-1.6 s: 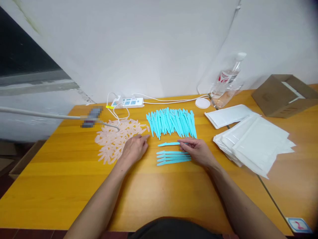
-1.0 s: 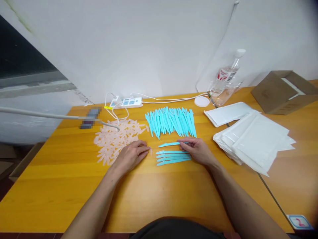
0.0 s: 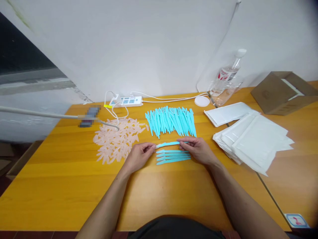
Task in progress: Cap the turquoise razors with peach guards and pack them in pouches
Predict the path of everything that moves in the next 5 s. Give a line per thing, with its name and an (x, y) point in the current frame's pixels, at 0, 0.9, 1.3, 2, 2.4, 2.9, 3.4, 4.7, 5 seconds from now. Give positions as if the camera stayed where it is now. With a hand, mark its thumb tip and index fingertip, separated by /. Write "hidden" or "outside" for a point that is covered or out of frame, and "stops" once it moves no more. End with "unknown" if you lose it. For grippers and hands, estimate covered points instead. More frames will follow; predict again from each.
turquoise razor: (172, 143) (171, 152) stops
turquoise razor: hidden hidden (180, 127) (174, 143) (172, 145) (170, 144) (171, 149) stops
turquoise razor: hidden hidden hidden hidden hidden hidden (185, 130) (175, 145) (175, 143)
peach razor guard: hidden hidden hidden (143, 139) (155, 143) (160, 143) hidden hidden hidden
peach razor guard: hidden hidden hidden hidden hidden hidden hidden (146, 136) (143, 145)
left hand: (155, 147)/(157, 151) (171, 163)/(176, 153) (147, 150)/(150, 140) (144, 142)/(145, 143) (154, 145)/(156, 142) (158, 145)/(160, 143) (170, 162)/(174, 152) (143, 139)/(148, 136) (139, 146)/(145, 144)
right hand: (180, 143)/(176, 142) (181, 126)/(183, 125) (181, 122)/(181, 125) (180, 141)/(181, 146) (178, 142)/(185, 151) (173, 143)/(173, 147) (182, 131)/(183, 131) (181, 143)/(182, 148) (181, 142)/(182, 147)

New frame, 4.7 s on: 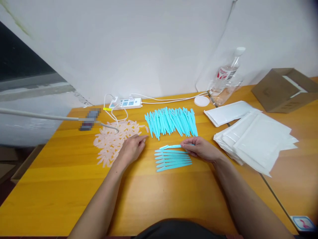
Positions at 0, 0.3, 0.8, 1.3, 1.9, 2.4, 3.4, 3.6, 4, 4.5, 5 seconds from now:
turquoise razor: hidden hidden hidden hidden hidden hidden hidden hidden (189, 125) (175, 137) (173, 144)
peach razor guard: (146, 137) (143, 147) (148, 146) (159, 147) (162, 146) (159, 148) hidden hidden hidden hidden hidden
left hand: (143, 141)/(148, 137) (139, 149)/(146, 146) (147, 147)/(149, 147) (157, 148)/(160, 148) (159, 147)/(162, 146) (158, 152)/(160, 148) (134, 142)/(136, 143) (134, 142)/(136, 143) (134, 143)/(137, 143) (127, 146)/(130, 145) (136, 147)/(139, 146)
right hand: (181, 145)/(183, 150) (182, 143)/(183, 148) (181, 144)/(182, 148) (180, 144)/(181, 149) (178, 144)/(177, 148) (174, 150)/(173, 148) (187, 130)/(190, 131) (186, 128)/(189, 130) (188, 126)/(189, 128) (183, 140)/(184, 141) (181, 144)/(181, 147)

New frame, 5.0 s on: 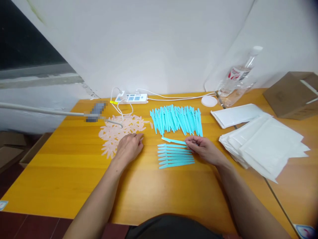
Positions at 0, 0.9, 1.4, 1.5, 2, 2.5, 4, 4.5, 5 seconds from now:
turquoise razor: hidden hidden hidden hidden hidden hidden hidden (184, 124) (178, 136)
peach razor guard: (141, 136) (157, 141) (155, 139) (156, 140) (163, 141) (160, 142) hidden hidden hidden
left hand: (139, 141)/(143, 141) (155, 142)/(156, 139) (154, 141)/(154, 137) (154, 141)/(154, 138) (159, 144)/(160, 141) (156, 142)/(156, 140) (141, 146)/(143, 144) (138, 148)/(139, 146) (133, 140)/(134, 141)
right hand: (186, 142)/(185, 145) (184, 144)/(181, 152) (182, 141)/(180, 149) (183, 142)/(180, 150) (181, 143)/(179, 151) (182, 143)/(179, 151) (187, 131)/(189, 130) (186, 124)/(186, 126) (188, 136)/(188, 139)

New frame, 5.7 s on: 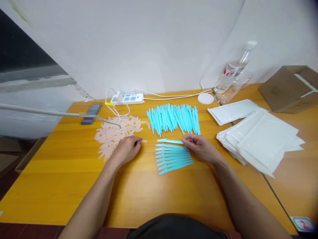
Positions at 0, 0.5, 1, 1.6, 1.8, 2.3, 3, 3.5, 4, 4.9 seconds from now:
turquoise razor: (173, 141) (174, 142) (174, 143) (174, 145) (173, 141) (171, 143) (174, 144) (174, 144) (174, 144) (178, 147)
peach razor guard: (144, 141) (153, 138) (156, 144) (160, 146) (161, 141) (159, 143) hidden hidden hidden hidden
white padded pouch: (269, 139) (269, 139) (269, 139) (269, 139) (269, 139) (269, 139) (269, 139) (269, 139) (271, 146) (237, 185)
left hand: (140, 142)/(143, 142) (150, 142)/(152, 140) (154, 146)/(152, 152) (158, 147)/(156, 152) (158, 141)/(158, 144) (158, 149)/(160, 143) (158, 157)/(158, 140) (174, 173)/(175, 149) (171, 161)/(173, 148) (184, 152)/(185, 152)
right hand: (182, 140)/(184, 145) (182, 141)/(184, 146) (183, 141)/(185, 146) (181, 143)/(182, 149) (179, 140)/(180, 144) (176, 148)/(175, 143) (177, 153)/(176, 139) (257, 149)/(250, 130) (262, 154)/(251, 145) (209, 181)/(202, 155)

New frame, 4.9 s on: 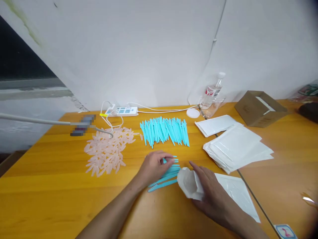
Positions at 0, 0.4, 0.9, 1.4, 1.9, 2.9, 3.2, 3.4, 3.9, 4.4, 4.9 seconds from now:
turquoise razor: hidden hidden hidden hidden hidden (161, 150) (164, 171) (180, 180) hidden hidden hidden
turquoise razor: (165, 161) (165, 161) (165, 161) (165, 161) (165, 161) (165, 161) (165, 161) (165, 161) (165, 153) (178, 179) hidden
turquoise razor: (166, 158) (166, 158) (166, 158) (167, 165) (164, 152) hidden hidden hidden hidden hidden hidden
turquoise razor: (169, 158) (167, 155) (169, 163) (188, 180) (191, 182) hidden hidden hidden hidden hidden hidden
white padded pouch: (221, 193) (221, 189) (219, 185) (218, 186) (221, 188) (216, 187) (209, 183) (212, 188) (216, 189) (213, 188) (216, 189)
left hand: (174, 162)/(175, 162) (169, 153)/(168, 156) (158, 154)/(158, 146) (178, 167)/(180, 166) (165, 154)/(168, 144) (161, 155)/(164, 147) (153, 172)/(155, 160) (183, 190)/(188, 181) (164, 158)/(166, 152) (173, 181)/(175, 174) (166, 160)/(167, 160)
right hand: (198, 192)/(190, 165) (195, 189)/(190, 159) (193, 186)/(189, 156) (192, 189)/(190, 159) (195, 192)/(195, 159) (192, 194)/(190, 160) (188, 191)/(186, 156) (189, 194)/(192, 160) (194, 197)/(191, 162) stops

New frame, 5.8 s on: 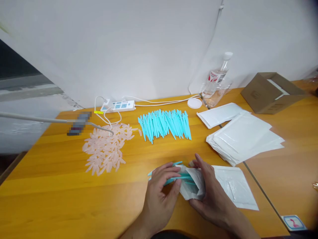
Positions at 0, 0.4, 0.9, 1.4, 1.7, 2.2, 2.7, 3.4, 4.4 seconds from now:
turquoise razor: (170, 165) (171, 165) (156, 166) hidden hidden hidden hidden hidden hidden
turquoise razor: (165, 173) (165, 173) (165, 173) (169, 168) (161, 164) (183, 179) hidden hidden hidden
turquoise razor: (166, 179) (166, 179) (166, 179) (166, 179) (166, 179) (170, 175) (172, 173) (183, 177) hidden
turquoise razor: (166, 186) (166, 186) (166, 186) (166, 186) (166, 186) (166, 186) (166, 186) (166, 186) (152, 167)
left hand: (177, 181)/(179, 177) (168, 167)/(171, 166) (156, 166)/(155, 157) (167, 171)/(170, 169) (161, 164)/(162, 157) (180, 189)/(180, 175) (168, 176)/(170, 177) (176, 182)/(172, 166) (158, 171)/(155, 167)

